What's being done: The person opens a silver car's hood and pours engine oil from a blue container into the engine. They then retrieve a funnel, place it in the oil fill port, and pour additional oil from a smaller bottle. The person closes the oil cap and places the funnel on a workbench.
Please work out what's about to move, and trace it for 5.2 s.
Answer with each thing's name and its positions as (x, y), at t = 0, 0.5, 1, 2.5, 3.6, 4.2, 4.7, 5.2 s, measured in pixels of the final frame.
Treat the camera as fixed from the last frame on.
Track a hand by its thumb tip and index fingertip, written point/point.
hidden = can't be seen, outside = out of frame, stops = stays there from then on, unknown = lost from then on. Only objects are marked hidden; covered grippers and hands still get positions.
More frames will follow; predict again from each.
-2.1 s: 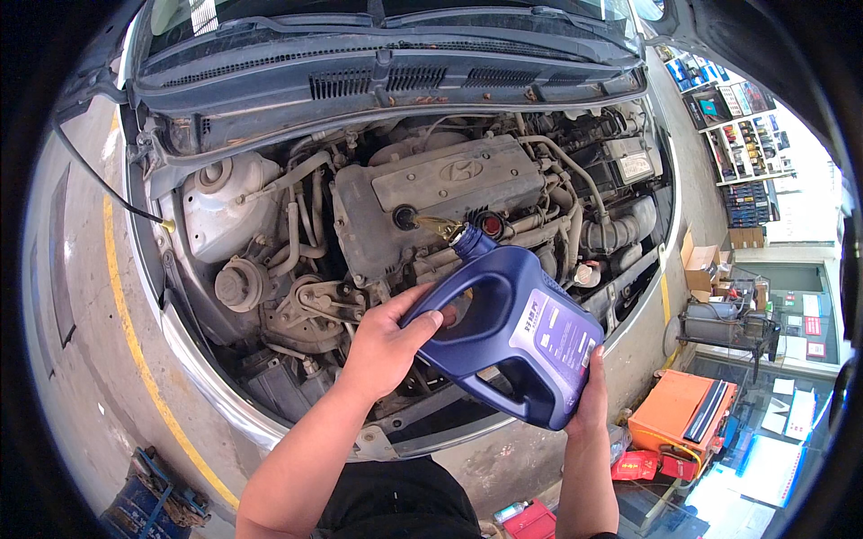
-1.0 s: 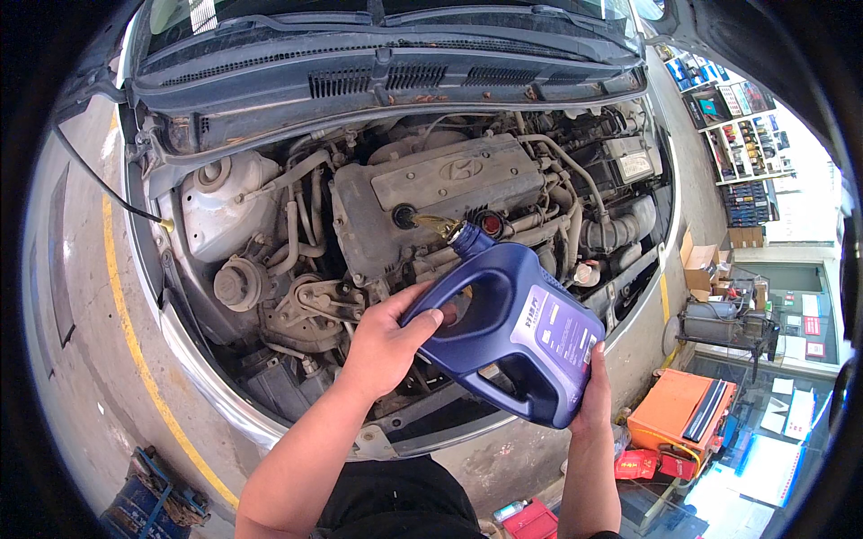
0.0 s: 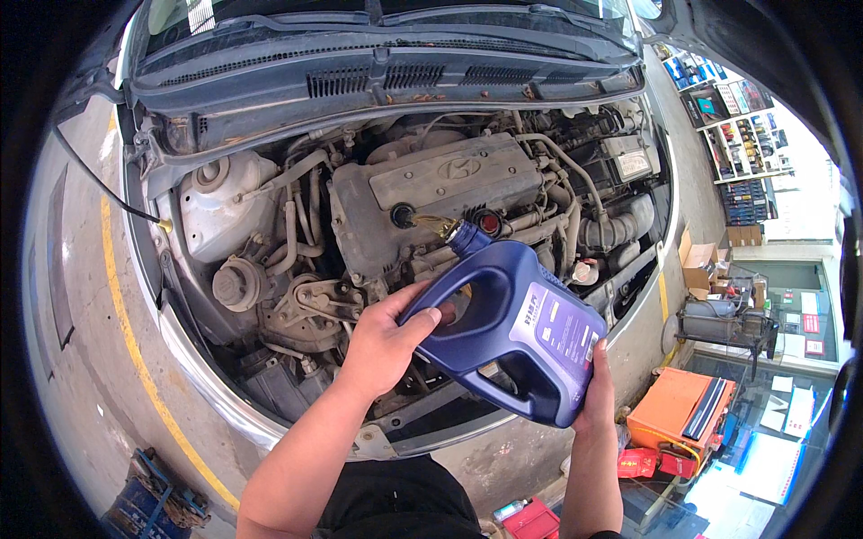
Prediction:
right hand: (604, 339)/(567, 337) (607, 338)/(569, 335) (608, 337)/(568, 335) (610, 333)/(572, 332) (615, 333)/(579, 331) (619, 332)/(582, 330) (620, 331)/(585, 329) (606, 324)/(572, 323)

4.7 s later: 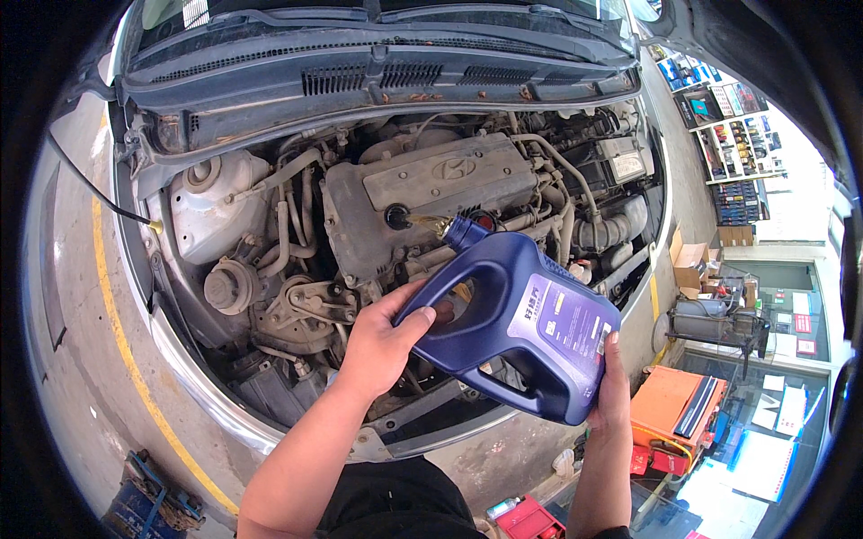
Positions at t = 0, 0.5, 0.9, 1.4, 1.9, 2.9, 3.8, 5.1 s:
blue engine oil jug: (514, 322) (503, 316) (479, 303) (467, 297) (463, 293) (313, 408) (179, 472) (158, 492)
black engine oil filler cap: (483, 220) (483, 220) (483, 220) hidden hidden (501, 232) (482, 223) hidden
right hand: (615, 333)/(579, 330) (601, 326)/(567, 324) (576, 314)/(542, 312) (562, 310)/(526, 305) (553, 310)/(518, 303) (473, 246)/(490, 214) (465, 234)/(479, 197) (393, 222)/(377, 201)

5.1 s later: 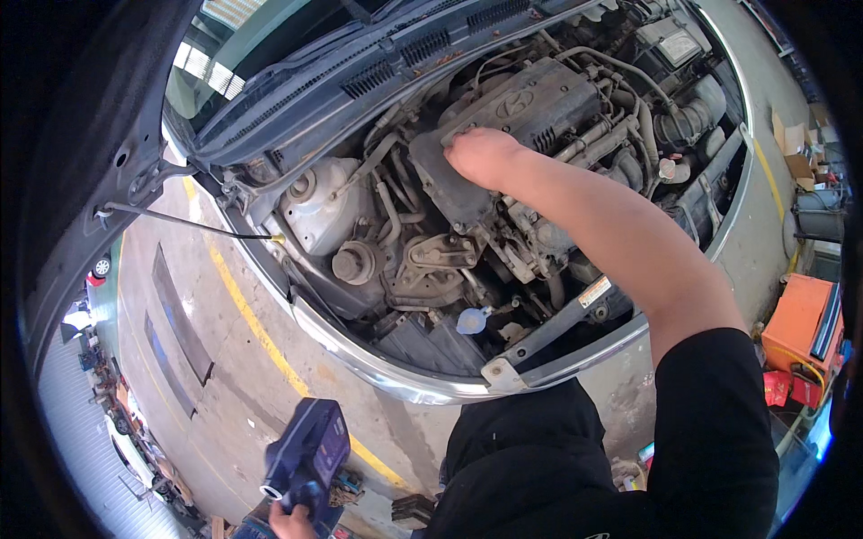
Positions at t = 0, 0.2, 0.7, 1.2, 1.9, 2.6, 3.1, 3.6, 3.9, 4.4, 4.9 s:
blue engine oil jug: (307, 455) (343, 465) (401, 485) (386, 466) (395, 465) (388, 458) (391, 458) (398, 464) (400, 465) (393, 461) (399, 455)
black engine oil filler cap: hidden hidden (475, 157) (475, 161) (508, 150) (539, 142) (479, 158) stops
left hand: (295, 508)/(285, 501) (338, 501)/(332, 497) (381, 510)/(381, 511) (379, 500)/(377, 499) (385, 496)/(381, 492) (378, 493)/(373, 491) (381, 492)/(376, 488) (392, 497)/(387, 496) (392, 498)/(385, 496) (387, 493)/(382, 491) (397, 488)/(388, 483)
right hand: (480, 168)/(461, 156) (490, 163)/(459, 150) (504, 167)/(476, 149) (468, 161)/(488, 147) (507, 183)/(493, 155) (546, 153)/(550, 128) (496, 162)/(477, 142) (502, 163)/(487, 148) (481, 154)/(498, 151) (495, 163)/(503, 152) (473, 154)/(493, 165)

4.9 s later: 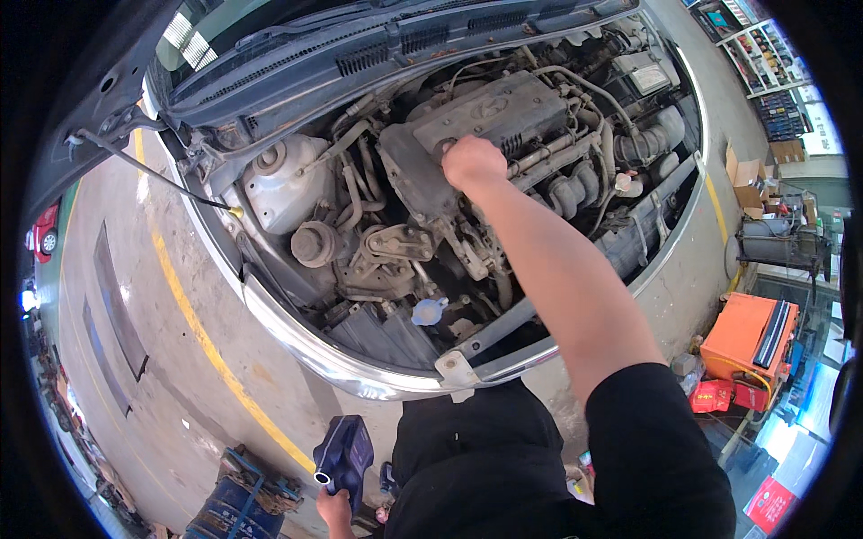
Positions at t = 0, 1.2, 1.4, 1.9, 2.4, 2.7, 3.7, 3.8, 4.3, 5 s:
blue engine oil jug: (343, 458) (586, 522) (604, 517) (611, 510) (605, 525) (603, 535) outside outside (608, 528) (590, 500)
small blue jug cap: hidden hidden hidden outside outside outside outside outside outside (582, 515)
left hand: (343, 493)/(334, 488) (594, 519)/(593, 523) (609, 512)/(610, 515) (618, 502)/(624, 500) (607, 517)/(613, 511) (601, 529)/(604, 524) outside outside (595, 531)/(593, 531) (581, 494)/(581, 494)
right hand: (442, 149)/(459, 163) (493, 506)/(496, 498) (524, 534)/(520, 530) outside outside outside outside outside (587, 538)/(574, 538) (570, 509)/(560, 514)

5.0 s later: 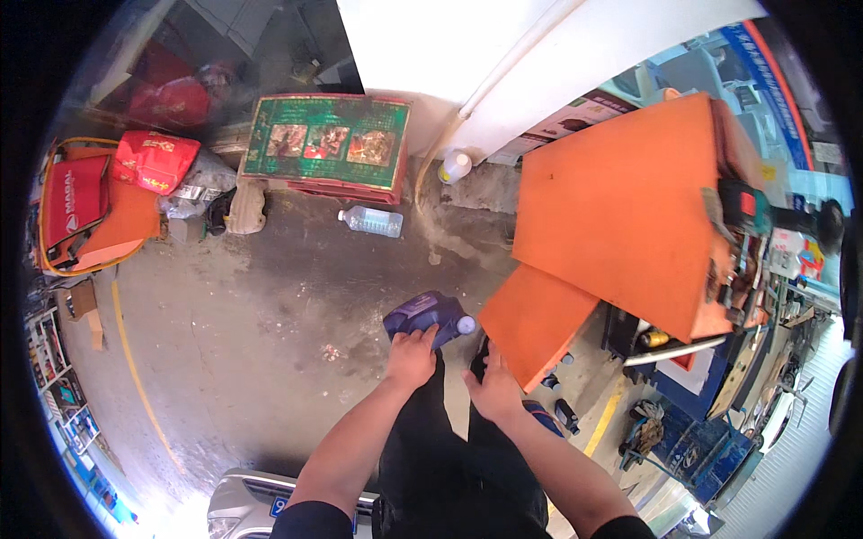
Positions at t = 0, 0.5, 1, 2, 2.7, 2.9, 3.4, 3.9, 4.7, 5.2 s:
blue engine oil jug: (426, 321) (424, 269) (419, 273) (419, 273) hidden hidden hidden hidden hidden hidden
small blue jug cap: (465, 325) (433, 265) hidden hidden hidden hidden hidden hidden hidden hidden
left hand: (430, 354)/(432, 326) (435, 301)/(418, 284) (459, 365)/(451, 350) (451, 420)/(443, 412) (398, 498)/(399, 493) (379, 517)/(383, 514) outside outside outside outside
right hand: (467, 369)/(492, 344) (453, 411)/(464, 387) (433, 273)/(438, 250) (447, 338)/(459, 323) (284, 411)/(287, 402) (261, 438)/(258, 426) outside stops

